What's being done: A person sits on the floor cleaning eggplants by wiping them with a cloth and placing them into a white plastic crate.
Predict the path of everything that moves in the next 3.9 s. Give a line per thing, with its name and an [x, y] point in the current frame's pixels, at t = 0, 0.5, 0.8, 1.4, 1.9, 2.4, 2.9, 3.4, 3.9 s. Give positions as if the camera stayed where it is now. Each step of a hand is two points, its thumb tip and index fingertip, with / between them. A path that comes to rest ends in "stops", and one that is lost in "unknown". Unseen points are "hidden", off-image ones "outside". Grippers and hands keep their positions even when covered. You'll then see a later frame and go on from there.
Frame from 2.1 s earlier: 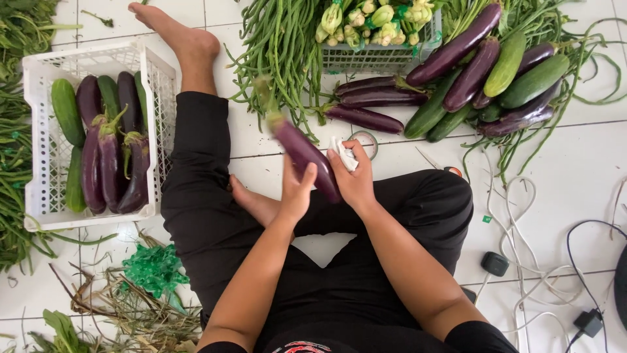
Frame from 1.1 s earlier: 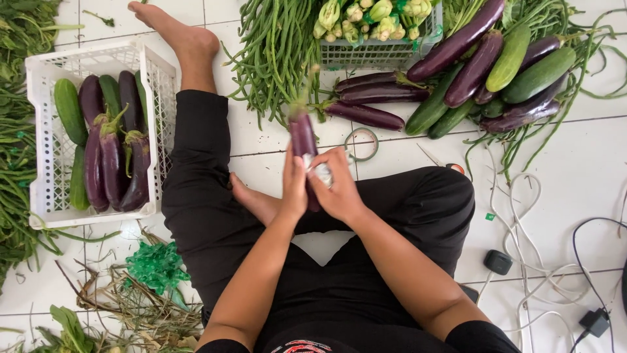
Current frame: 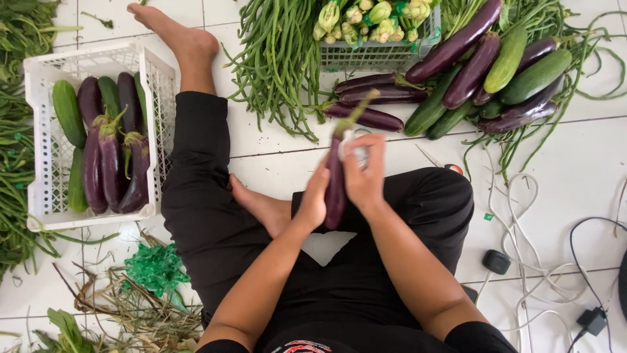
purple eggplant: [337, 172] [277, 148] [309, 157] [280, 142] [327, 168] [298, 152] [341, 156] [346, 159] [321, 146]
white cloth: [353, 152] [292, 183] [311, 173] [294, 175] [331, 163] [307, 181] [346, 170] [370, 148] [335, 179]
left hand: [329, 170]/[336, 149] [258, 147]/[281, 141] [293, 165]/[310, 165] [258, 149]/[288, 144] [314, 160]/[332, 151] [287, 153]/[301, 134] [334, 172]/[328, 141] [348, 182]/[338, 150] [317, 165]/[313, 146]
right hand: [349, 150]/[352, 146] [297, 206]/[290, 189] [306, 188]/[304, 160] [294, 207]/[287, 186] [319, 178]/[322, 140] [295, 188]/[307, 136] [353, 153]/[366, 123] [386, 147]/[387, 116] [372, 184]/[371, 146]

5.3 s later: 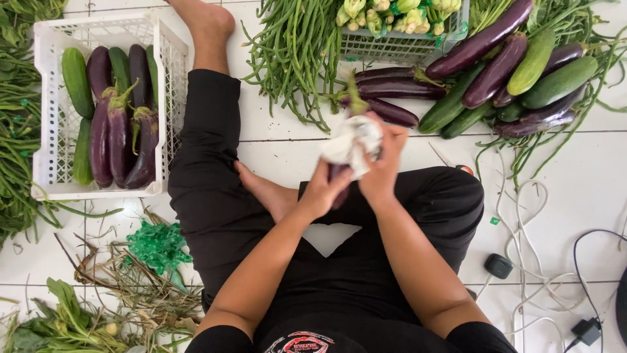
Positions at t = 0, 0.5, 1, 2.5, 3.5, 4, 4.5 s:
purple eggplant: [344, 162] [318, 133] [335, 155] [355, 158] [363, 167] [292, 129] [314, 145]
white cloth: [352, 145] [325, 145] [351, 135] [384, 156] [395, 179] [312, 192] [366, 166]
left hand: [352, 179]/[343, 156] [310, 150]/[309, 128] [337, 165]/[334, 140] [367, 190]/[357, 140] [366, 195]/[362, 151] [292, 146]/[285, 117] [334, 167]/[317, 132]
right hand: [355, 138]/[371, 114] [331, 157]/[339, 136] [361, 143]/[369, 118] [375, 138]/[407, 111] [375, 146]/[369, 126] [315, 185]/[306, 154] [374, 142]/[360, 130]

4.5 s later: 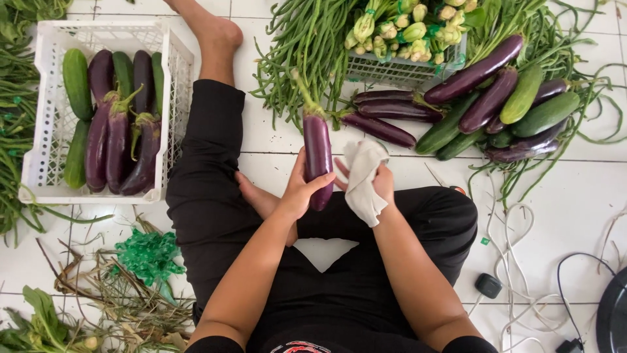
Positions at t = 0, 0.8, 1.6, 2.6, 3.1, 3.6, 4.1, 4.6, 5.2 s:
purple eggplant: [317, 157] [320, 150] [321, 141] [343, 170] [307, 140] [338, 166] [348, 164] [297, 129] [300, 131]
white cloth: [364, 179] [331, 166] [322, 156] [368, 167] [315, 187] [345, 164] [385, 146] [324, 179] [313, 175]
left hand: [336, 179]/[320, 144] [317, 161]/[312, 135] [315, 165]/[310, 135] [343, 184]/[342, 173] [301, 156]/[303, 135] [320, 165]/[335, 151] [346, 171]/[343, 152] [296, 153]/[294, 127] [285, 155]/[296, 128]
right hand: [373, 156]/[360, 144] [322, 174]/[335, 137] [322, 175]/[324, 146] [366, 157]/[366, 146] [321, 195]/[314, 178] [342, 159]/[356, 155] [382, 144]/[393, 138] [322, 177]/[320, 159] [313, 183]/[317, 146]

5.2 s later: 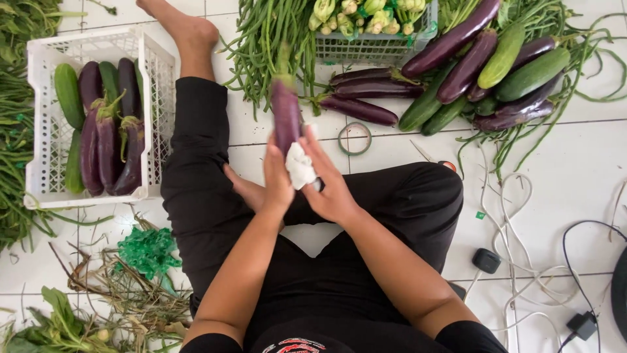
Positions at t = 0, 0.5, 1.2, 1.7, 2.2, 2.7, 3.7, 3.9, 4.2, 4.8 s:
purple eggplant: [287, 125] [328, 162] [332, 157] [264, 135] [317, 157] [270, 128] [261, 125] [264, 124] [304, 137] [289, 139]
white cloth: [301, 167] [337, 140] [363, 130] [312, 178] [320, 141] [326, 155] [305, 169] [312, 171] [340, 128] [323, 126]
left hand: [272, 148]/[284, 122] [315, 163]/[327, 143] [318, 164]/[332, 145] [261, 156]/[254, 142] [297, 164]/[312, 143] [301, 148]/[283, 132] [284, 142]/[261, 122] [285, 144]/[259, 124] [317, 168]/[295, 136] [293, 156]/[289, 136]
right hand: [303, 176]/[301, 137] [339, 156]/[353, 123] [368, 141]/[364, 122] [319, 173]/[313, 165] [313, 162]/[310, 137] [311, 166]/[315, 153] [297, 180]/[312, 175] [313, 177]/[320, 152] [342, 136]/[344, 130] [331, 133]/[336, 113]

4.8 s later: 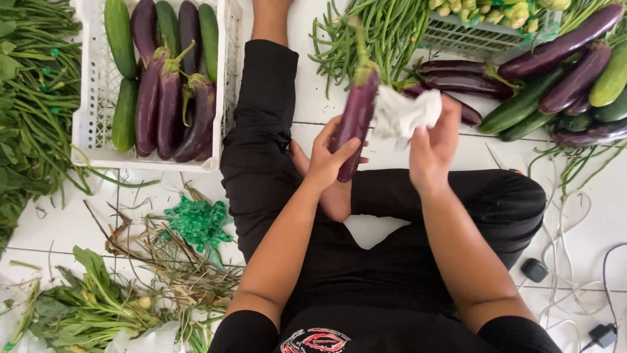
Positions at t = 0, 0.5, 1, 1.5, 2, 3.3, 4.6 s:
purple eggplant: [355, 120] [340, 114] [343, 123] [319, 116] [348, 140] [121, 98] [126, 110]
white cloth: [405, 114] [348, 167] [354, 129] [334, 182] [366, 141] [326, 169] [451, 120]
left hand: [358, 140]/[352, 116] [323, 122]/[339, 107] [329, 129]/[337, 111] [304, 120]/[315, 107] [351, 141]/[357, 129] [133, 109]/[116, 95] [311, 155]/[306, 142]
right hand: [411, 122]/[424, 102] [350, 168]/[355, 156] [361, 133]/[366, 122] [335, 188]/[340, 179] [362, 141]/[377, 139] [324, 165]/[325, 157] [444, 123]/[453, 103]

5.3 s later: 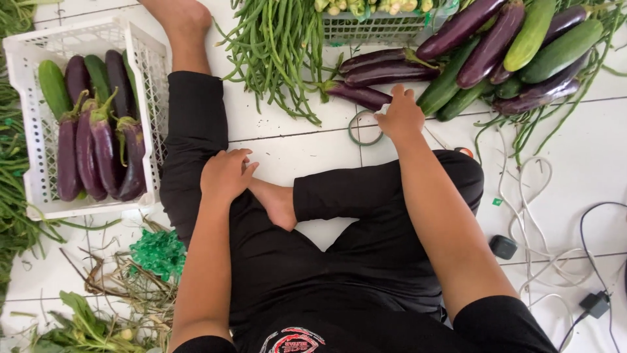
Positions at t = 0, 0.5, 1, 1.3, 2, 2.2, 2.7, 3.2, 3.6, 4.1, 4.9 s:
white cloth: [383, 112] [388, 129] [439, 147] [433, 150] [380, 178] [370, 177] [397, 156] [402, 184] [405, 209] [412, 227] [430, 161]
purple eggplant: [362, 96] [356, 110] [404, 119] [392, 118] [345, 149] [321, 169] [268, 254] [310, 349] outside outside [380, 196]
roll of green tape: [365, 127] [365, 127] [365, 127] [384, 136] [408, 123] [408, 123] [408, 123] [408, 123] [408, 123] [408, 123] hidden
left hand: [253, 165]/[248, 154] [255, 160]/[251, 150] [337, 169]/[349, 146] [367, 154]/[372, 133] [356, 154]/[352, 134] [331, 163]/[319, 151] [285, 234]/[273, 219] [327, 318]/[312, 288] outside/[332, 319] [332, 340]/[320, 290] [369, 208]/[368, 169]
right hand: [381, 116]/[396, 96] [369, 121]/[380, 122] [427, 130]/[425, 133] [412, 143]/[403, 127] [370, 182]/[363, 170] [364, 158]/[367, 172] [415, 127]/[397, 131] [410, 156]/[409, 180] [412, 186]/[412, 197] [438, 216]/[417, 213] [425, 159]/[431, 151]

